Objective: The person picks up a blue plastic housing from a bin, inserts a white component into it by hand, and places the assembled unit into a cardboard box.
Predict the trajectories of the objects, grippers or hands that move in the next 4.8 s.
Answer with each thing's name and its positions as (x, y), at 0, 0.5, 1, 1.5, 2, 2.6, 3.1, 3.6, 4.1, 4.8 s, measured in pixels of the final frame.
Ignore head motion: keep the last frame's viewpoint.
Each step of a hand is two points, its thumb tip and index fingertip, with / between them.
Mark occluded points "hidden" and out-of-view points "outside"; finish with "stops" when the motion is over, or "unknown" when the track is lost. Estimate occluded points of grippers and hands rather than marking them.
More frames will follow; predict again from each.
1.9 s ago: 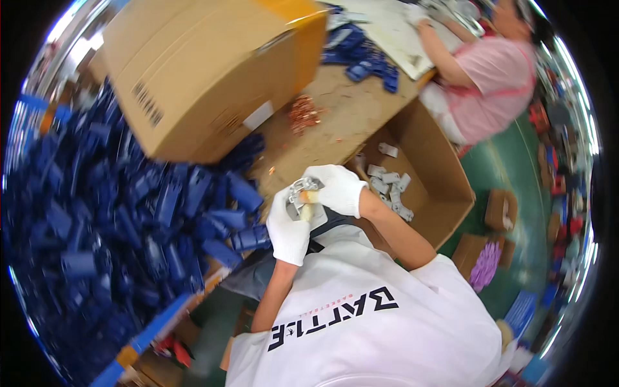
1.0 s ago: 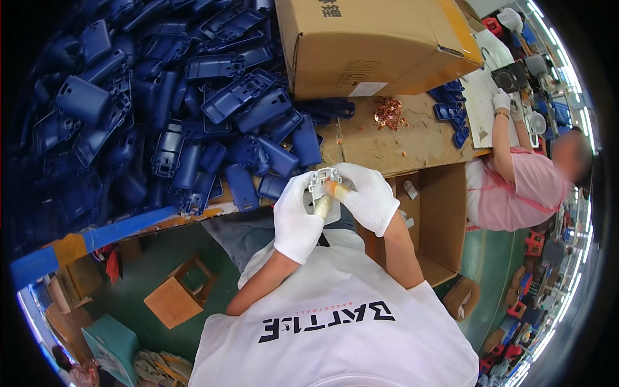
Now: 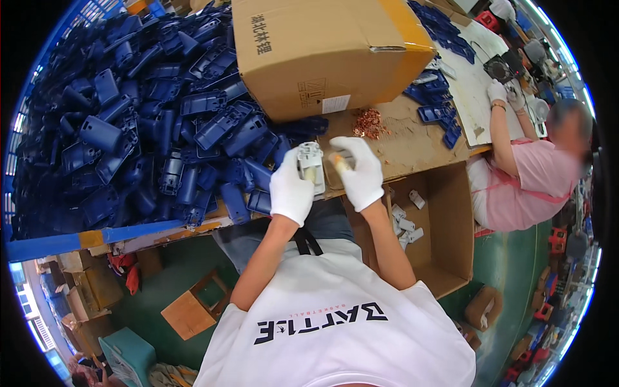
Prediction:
white plastic housing: (310, 166) (239, 219) (271, 224) (280, 234) (281, 226) (278, 220) (282, 222) (283, 229) (287, 228) (292, 226)
left hand: (307, 169)/(302, 151) (243, 218)/(234, 201) (272, 227)/(264, 208) (282, 237)/(275, 222) (280, 229)/(274, 214) (278, 225)/(272, 209) (284, 226)/(271, 206) (284, 233)/(273, 215) (288, 230)/(281, 218) (294, 231)/(278, 203)
right hand: (338, 159)/(336, 145) (360, 176)/(360, 167) (346, 153)/(344, 132) (352, 151)/(344, 133) (361, 145)/(361, 134) (355, 161)/(348, 154) (340, 173)/(332, 167) (338, 173)/(333, 156) (335, 172)/(337, 167) (338, 171)/(336, 161)

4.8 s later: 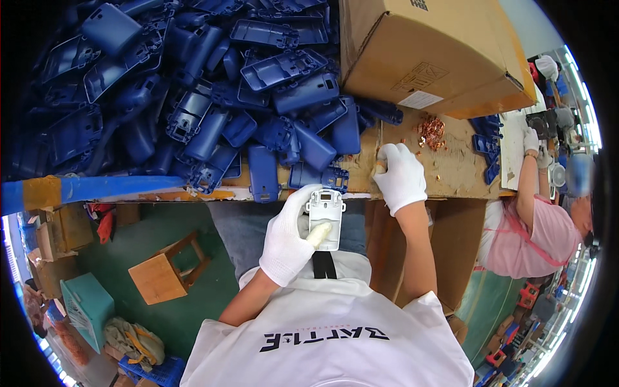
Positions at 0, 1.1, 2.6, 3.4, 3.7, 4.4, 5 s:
white plastic housing: (325, 220) (324, 210) (340, 192) (349, 164) (348, 167) (356, 171) (359, 176)
left hand: (326, 225)/(315, 187) (324, 219)/(316, 190) (329, 184)/(341, 173) (345, 163)/(348, 146) (344, 165)/(348, 148) (345, 173)/(352, 150) (350, 179)/(357, 156)
right hand: (382, 169)/(384, 157) (325, 204)/(335, 184) (345, 194)/(351, 182) (339, 199)/(359, 161) (338, 198)/(354, 167) (341, 201)/(352, 173) (340, 205)/(352, 181)

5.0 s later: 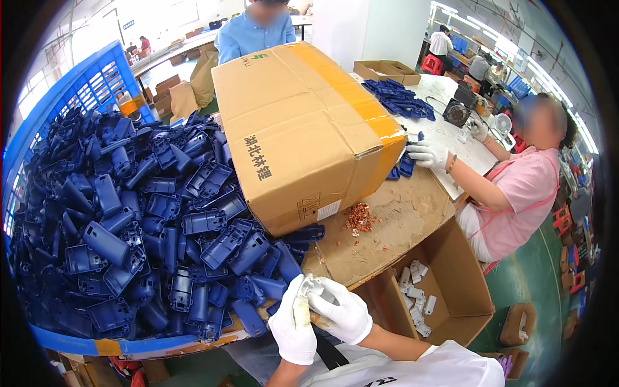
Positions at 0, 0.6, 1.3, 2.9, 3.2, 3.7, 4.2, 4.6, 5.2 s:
white plastic housing: (309, 291) (311, 294) (311, 297) (371, 271) (407, 224) (422, 197) (432, 187) hidden hidden
left hand: (300, 298)/(300, 279) (302, 302)/(298, 282) (304, 303)/(300, 285) (306, 314)/(294, 286) (288, 307)/(277, 280) (287, 306)/(274, 282) (292, 305)/(278, 286) (295, 311)/(282, 293) (297, 298)/(281, 282)
right hand: (312, 314)/(306, 297) (311, 320)/(306, 299) (310, 321)/(310, 295) (367, 278)/(369, 264) (403, 236)/(410, 224) (422, 209)/(424, 201) (390, 222)/(384, 207) (381, 226)/(377, 216) (378, 229)/(374, 219)

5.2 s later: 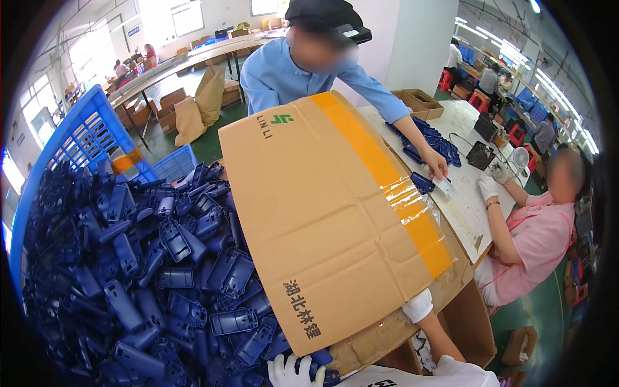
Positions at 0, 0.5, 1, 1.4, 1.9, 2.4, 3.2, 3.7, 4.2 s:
left hand: (323, 368)/(309, 358) (323, 368)/(308, 361) (323, 367)/(308, 363) (322, 368)/(308, 364) (322, 369)/(309, 365) (314, 367)/(303, 368) (293, 371)/(289, 359) (287, 376)/(279, 363) (271, 378)/(266, 369)
right hand: (400, 297)/(397, 288) (404, 294)/(402, 285) (405, 294)/(404, 287) (403, 295)/(401, 287) (404, 293)/(403, 284) (406, 289)/(403, 281) (408, 287)/(409, 281) (408, 289)/(405, 285) (408, 298)/(407, 292)

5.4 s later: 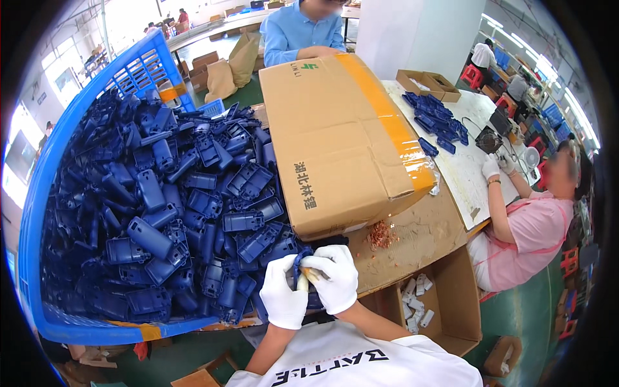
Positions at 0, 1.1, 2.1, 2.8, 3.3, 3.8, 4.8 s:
blue plastic housing: (303, 265) (312, 283) (299, 272) (301, 272) (310, 281) (390, 254) (447, 204)
left hand: (302, 273)/(296, 258) (307, 282)/(309, 272) (295, 269)/(294, 262) (296, 272)/(291, 262) (310, 285)/(301, 270) (311, 301)/(312, 273) (298, 299)/(298, 274)
right hand: (309, 271)/(307, 262) (314, 285)/(312, 272) (307, 299)/(302, 273) (304, 296)/(303, 271) (315, 306)/(313, 281) (391, 261)/(395, 253) (435, 209)/(444, 201)

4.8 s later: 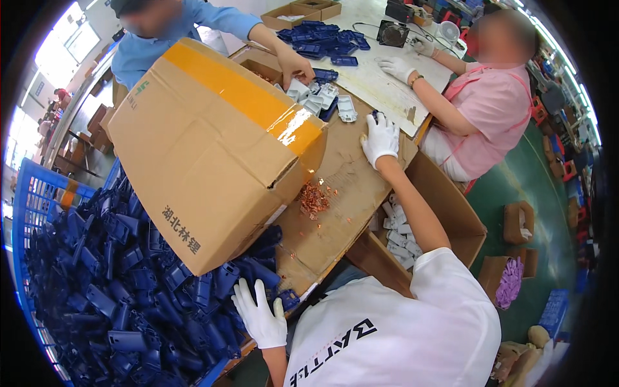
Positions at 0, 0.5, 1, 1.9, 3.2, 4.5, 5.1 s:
blue plastic housing: (377, 121) hidden hidden (367, 150) (367, 150) (367, 150) hidden
white plastic housing: (346, 108) (346, 108) (341, 153) (314, 268) (263, 327) (283, 275) (275, 282)
left hand: (277, 302)/(260, 283) (274, 303)/(257, 284) (300, 275)/(276, 256) (320, 274)/(298, 249) (273, 320)/(261, 309) (301, 276)/(285, 264) (293, 282)/(275, 268)
right hand: (366, 134)/(371, 120) (348, 129)/(356, 112) (360, 155)/(354, 147) (322, 176)/(320, 171) (332, 173)/(336, 166) (295, 276)/(287, 271) (285, 280)/(276, 273)

